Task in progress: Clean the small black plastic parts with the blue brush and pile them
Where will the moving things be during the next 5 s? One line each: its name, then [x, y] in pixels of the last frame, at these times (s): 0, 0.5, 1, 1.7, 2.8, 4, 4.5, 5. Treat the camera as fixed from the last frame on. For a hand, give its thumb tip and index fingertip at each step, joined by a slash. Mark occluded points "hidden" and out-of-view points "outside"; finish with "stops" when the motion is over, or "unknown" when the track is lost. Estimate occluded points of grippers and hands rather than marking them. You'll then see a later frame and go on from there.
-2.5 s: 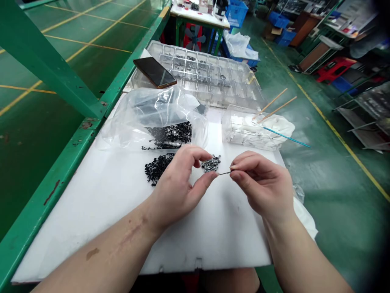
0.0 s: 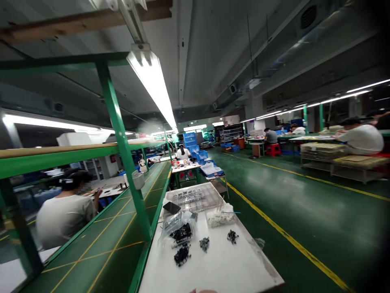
crumpled white tissue: hidden hidden outside [247, 250] [245, 251] [232, 238] stops
small bunch of black plastic stems: hidden hidden hidden hidden [180, 249] [203, 231] stops

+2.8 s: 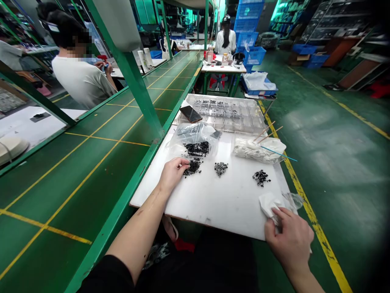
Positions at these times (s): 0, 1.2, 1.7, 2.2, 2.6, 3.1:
crumpled white tissue: [272, 205] [273, 196] stops
small bunch of black plastic stems: [188, 165] [225, 163] [225, 165] [227, 163] [221, 159] [222, 163]
left hand: [190, 163]/[189, 160] [228, 162]/[228, 162] [229, 167]/[233, 165] [230, 164]/[229, 166] [227, 158]/[225, 163] [231, 162]/[226, 166]
right hand: [271, 217]/[274, 209] [228, 166]/[228, 163] [230, 166]/[228, 161] [227, 168]/[229, 163] [232, 166]/[234, 160] [229, 168]/[233, 162]

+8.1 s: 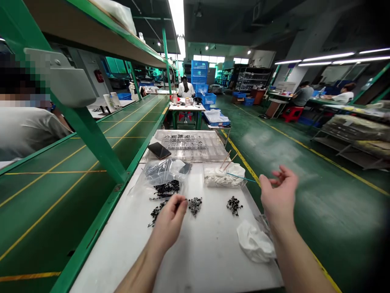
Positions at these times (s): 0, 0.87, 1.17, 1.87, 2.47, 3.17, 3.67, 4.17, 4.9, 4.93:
thin blue brush: [239, 177] [252, 170] [242, 176] [215, 191] [214, 191] [230, 173] [230, 174] [219, 191] stops
left hand: [188, 200]/[186, 205] [191, 198]/[193, 203] [187, 194]/[189, 201] [186, 195]/[188, 203] [187, 197]/[190, 205] [189, 196]/[191, 208] [189, 196]/[190, 204] stops
right hand: [265, 177]/[284, 173] [263, 177]/[266, 179] unknown

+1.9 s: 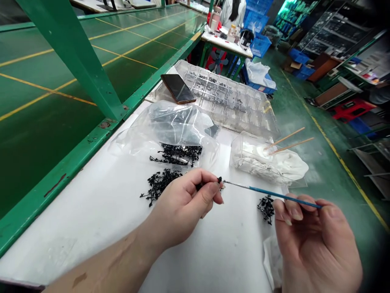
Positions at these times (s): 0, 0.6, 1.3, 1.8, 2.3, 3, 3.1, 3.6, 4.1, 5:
thin blue brush: [274, 195] [272, 192] [309, 171] [316, 175] [287, 200] [280, 199] [279, 199] [319, 180] [306, 178] [302, 178]
small bunch of black plastic stems: [210, 183] [212, 185] [208, 190] [208, 188] [206, 192] [209, 190] [209, 190] [205, 190] [205, 187] [210, 196]
left hand: [218, 181]/[216, 194] [220, 185]/[218, 198] [222, 184]/[213, 197] [222, 184]/[214, 193] [223, 188]/[216, 196] [223, 187]/[217, 194] [223, 187]/[217, 194] [223, 189]/[214, 200] [219, 184]/[212, 193] [225, 192]/[224, 203]
right hand: [321, 206]/[317, 205] [320, 204]/[316, 203] [347, 192]/[344, 192] [367, 204]/[362, 206] [344, 212]/[332, 216] [336, 210]/[327, 219] [335, 210]/[326, 220] [363, 196]/[350, 204] [351, 194]/[337, 198] [242, 190]/[246, 192]

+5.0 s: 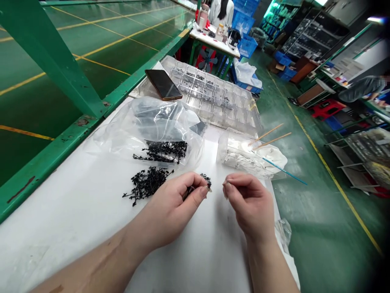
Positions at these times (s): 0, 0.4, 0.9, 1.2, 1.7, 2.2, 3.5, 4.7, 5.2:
small bunch of black plastic stems: [194, 190] [201, 197] [201, 197] [201, 197] [209, 195] [207, 201] [200, 195] [197, 192] [196, 193]
left hand: [208, 186]/[207, 196] [212, 196]/[212, 207] [212, 195]/[212, 206] [213, 196]/[212, 207] [209, 195]/[211, 205] [213, 203]/[212, 206] [212, 195]/[210, 203] [215, 192]/[207, 199] [214, 191]/[206, 199]
right hand: [226, 183]/[229, 185] [220, 197]/[223, 193] [217, 198]/[220, 192] [219, 197]/[221, 192] [216, 203]/[215, 197] [227, 205]/[227, 202] [224, 207]/[223, 187] [302, 178]/[298, 181] [310, 171]/[303, 175]

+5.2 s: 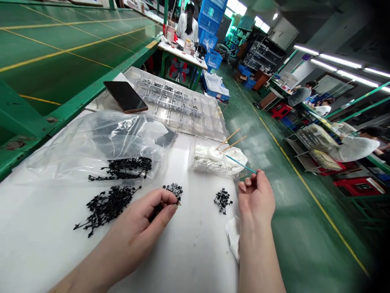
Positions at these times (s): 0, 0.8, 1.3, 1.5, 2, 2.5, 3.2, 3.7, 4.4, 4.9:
thin blue brush: [241, 164] [238, 180] [222, 191] [221, 191] [222, 190] [221, 190] [223, 192] [249, 167] [235, 170] [235, 170]
small bunch of black plastic stems: [160, 208] [155, 203] [158, 207] [158, 207] [158, 206] [158, 207] [158, 207] [154, 206] [155, 202] [157, 204]
left hand: [177, 203]/[173, 212] [169, 197]/[170, 204] [169, 202]/[171, 208] [169, 202]/[171, 208] [170, 203]/[171, 209] [170, 203]/[172, 209] [170, 203]/[172, 209] [172, 200]/[169, 203] [172, 197]/[170, 203] [172, 197]/[173, 204]
right hand: [260, 169]/[258, 172] [269, 181]/[260, 180] [259, 185]/[251, 188] [259, 186]/[250, 188] [257, 186]/[250, 189] [260, 186]/[251, 188] [257, 186]/[250, 190] [277, 172]/[267, 179] [197, 191]/[194, 186] [185, 194]/[182, 196]

